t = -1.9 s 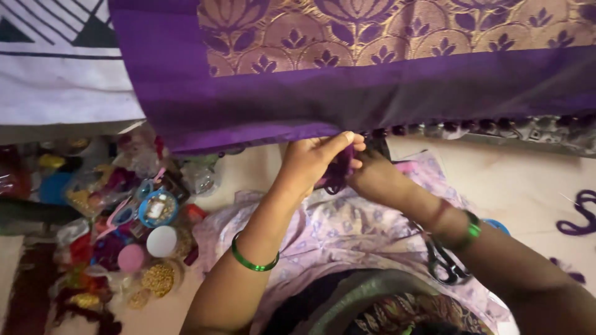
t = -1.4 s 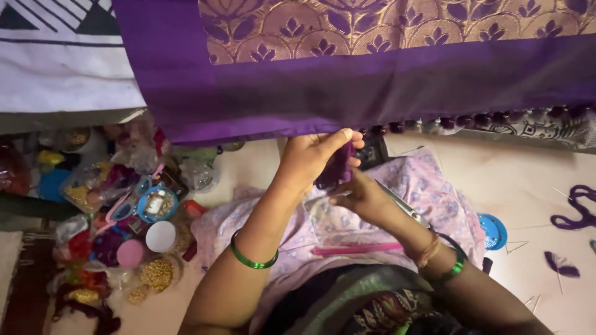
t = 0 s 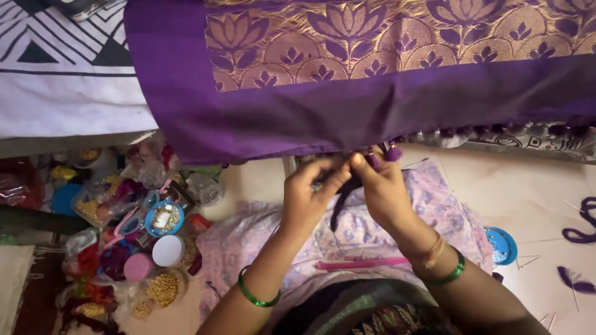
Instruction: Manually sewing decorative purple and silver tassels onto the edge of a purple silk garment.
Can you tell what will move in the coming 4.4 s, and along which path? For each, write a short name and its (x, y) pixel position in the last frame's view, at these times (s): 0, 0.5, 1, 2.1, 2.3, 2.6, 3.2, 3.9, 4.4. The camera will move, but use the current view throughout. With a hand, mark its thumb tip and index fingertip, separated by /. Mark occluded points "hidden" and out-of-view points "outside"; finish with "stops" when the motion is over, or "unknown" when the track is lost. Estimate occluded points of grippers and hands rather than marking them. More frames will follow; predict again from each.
purple silk saree with gold lotus border: (359, 79) (364, 76) (365, 72) (362, 68) (369, 68) (365, 66) (365, 74) (352, 69) (349, 68)
purple tassel thread bundle: (343, 195) (362, 180) (350, 186) (355, 170) (341, 176) (357, 190) (356, 169) (358, 168) (357, 175)
left hand: (345, 170)/(339, 162) (352, 150)/(353, 145) (354, 160)/(361, 156) (358, 158)/(355, 157) (355, 168)/(348, 164) (356, 161)/(362, 157) (370, 161)/(365, 154) (361, 155)/(362, 154) (350, 152)/(359, 154)
right hand: (355, 159)/(348, 161) (372, 181)/(356, 187) (350, 204)/(347, 222) (364, 158)/(356, 146) (355, 155)/(346, 159) (363, 166)/(350, 165) (528, 226)/(491, 229) (371, 192)/(359, 201) (407, 185)/(396, 194)

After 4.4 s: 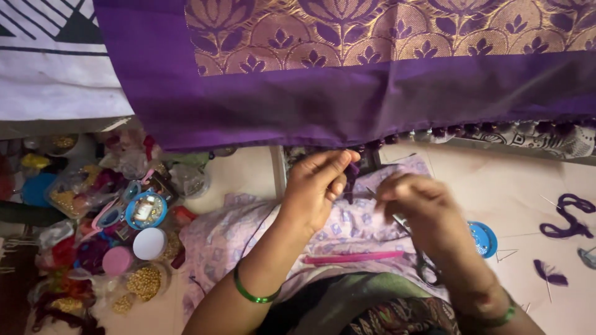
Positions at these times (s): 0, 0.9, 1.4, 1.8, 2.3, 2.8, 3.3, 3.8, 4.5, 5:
purple silk saree with gold lotus border: (345, 70) (349, 65) (344, 66) (347, 65) (353, 64) (363, 66) (351, 63) (355, 67) (359, 67) (367, 70)
purple tassel thread bundle: (351, 180) (351, 173) (351, 169) (336, 181) (339, 186) (331, 174) (338, 188) (338, 177) (344, 176) (348, 173)
thin gold binding thread: (365, 186) (351, 183) (343, 182) (336, 183) (355, 151) (329, 142) (343, 159) (345, 160) stops
left hand: (344, 156)/(353, 157) (351, 156)/(361, 162) (347, 153)/(357, 158) (345, 151)/(352, 154) (350, 164)/(352, 162) (331, 155)/(328, 143) (338, 161)/(341, 154) (332, 161)/(329, 157) (340, 164)/(340, 155) (343, 155)/(341, 150)
right hand: (402, 191)/(390, 200) (346, 206)/(336, 173) (356, 216)/(355, 177) (346, 200)/(352, 176) (369, 138)/(368, 131) (333, 139)/(329, 131) (356, 165)/(353, 151) (336, 151)/(326, 144) (378, 180)/(364, 171) (350, 146)/(344, 135)

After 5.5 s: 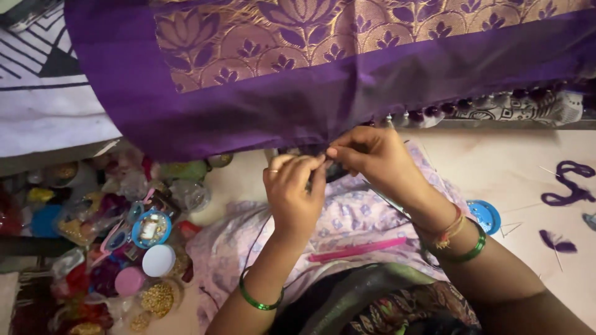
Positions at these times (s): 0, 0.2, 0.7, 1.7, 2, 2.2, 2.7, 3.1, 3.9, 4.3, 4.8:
left hand: (326, 163)/(320, 157) (317, 158)/(311, 155) (312, 152)/(307, 155) (308, 154)/(303, 150) (326, 166)/(323, 165) (331, 169)/(330, 164) (324, 167)/(321, 164) (322, 165)/(320, 163) (332, 175)/(328, 166) (304, 160)/(306, 146) (308, 146)/(304, 147)
right hand: (334, 154)/(331, 153) (336, 154)/(333, 153) (336, 155)/(335, 156) (331, 157)/(332, 157) (331, 153)/(331, 152) (338, 157)/(340, 153) (335, 161)/(330, 153) (337, 161)/(331, 154) (335, 164)/(337, 158) (340, 157)/(341, 152) (351, 158)/(330, 152)

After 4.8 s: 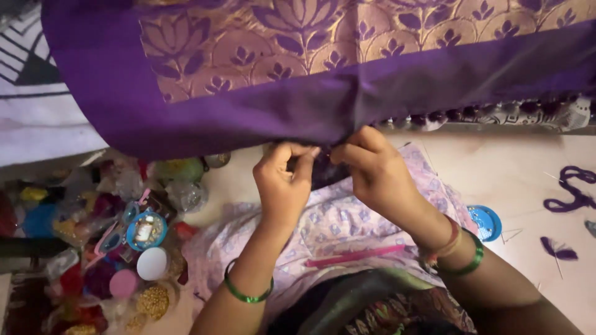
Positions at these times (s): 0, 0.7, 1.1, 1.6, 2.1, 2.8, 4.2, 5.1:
black-handled scissors: hidden hidden hidden hidden hidden (415, 227) (407, 217) (394, 162)
purple tassel thread bundle: (324, 169) (324, 169) (324, 169) (324, 169) (324, 169) (324, 169) (324, 169) (308, 179)
thin gold binding thread: (325, 152) (331, 161) (316, 154) (336, 171) (331, 173) (316, 144) (298, 148) (317, 157)
left hand: (311, 150)/(308, 152) (332, 169)/(330, 164) (321, 170)/(317, 168) (336, 179)/(334, 173) (313, 163)/(310, 167) (315, 157)/(311, 157) (295, 156)/(292, 150) (320, 158)/(326, 156)
right hand: (355, 164)/(334, 157) (343, 160)/(337, 150) (334, 169)/(322, 159) (347, 183)/(344, 170) (353, 169)/(358, 168) (427, 263)/(418, 229) (419, 256)/(429, 245) (411, 211)/(421, 171)

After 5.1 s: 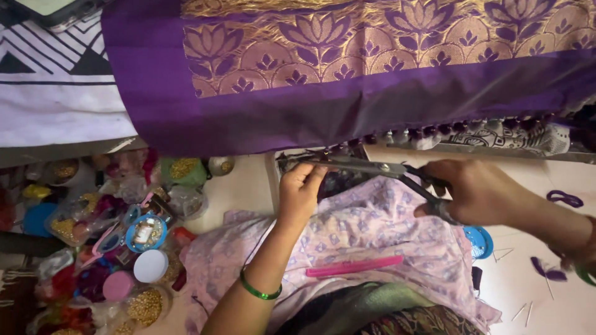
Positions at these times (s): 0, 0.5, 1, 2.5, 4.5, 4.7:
black-handled scissors: (396, 171) (388, 170) (417, 248) (359, 214) stops
purple tassel thread bundle: (321, 179) (323, 179) hidden (518, 217) (529, 271) (529, 271)
thin gold binding thread: (321, 164) (325, 164) (339, 183) (274, 175) hidden hidden
needle with pale thread: hidden hidden hidden hidden (468, 164) (397, 185)
left hand: (324, 165)/(330, 164) (324, 165)/(329, 165) (338, 187)/(343, 186) (276, 176)/(270, 176) (280, 264)/(286, 231) (341, 214)/(341, 181)
right hand: (412, 218)/(421, 181) (405, 209)/(421, 187) (440, 272)/(429, 252) (557, 223)/(568, 221) (469, 168)/(473, 165) (403, 178)/(406, 167)

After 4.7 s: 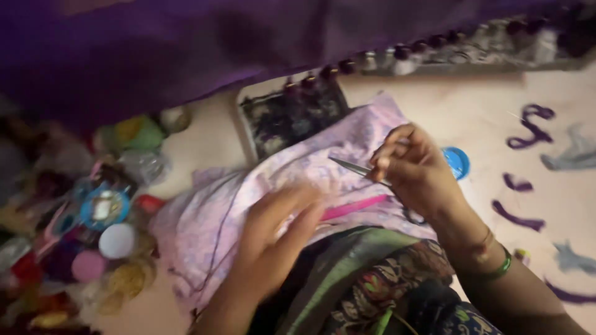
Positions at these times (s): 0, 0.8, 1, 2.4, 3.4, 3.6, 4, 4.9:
purple silk saree with gold lotus border: (251, 37) (255, 50) (257, 55) (253, 66) (261, 65) stops
needle with pale thread: (380, 167) (286, 167) (279, 164) (264, 169) (283, 180) (297, 191) (295, 159) (301, 190)
left hand: (320, 221)/(314, 177) (257, 142)/(251, 148) (262, 155)/(263, 172) (264, 166)/(272, 180) (257, 161)/(256, 200) (271, 171)/(271, 181) (277, 217)/(273, 216) (269, 167)/(278, 163)
right hand: (386, 158)/(388, 145) (313, 146)/(309, 138) (289, 149)/(285, 140) (278, 169)/(278, 162) (336, 175)/(337, 174) (328, 201)/(329, 200) (335, 162)/(338, 156) (334, 237)/(331, 231)

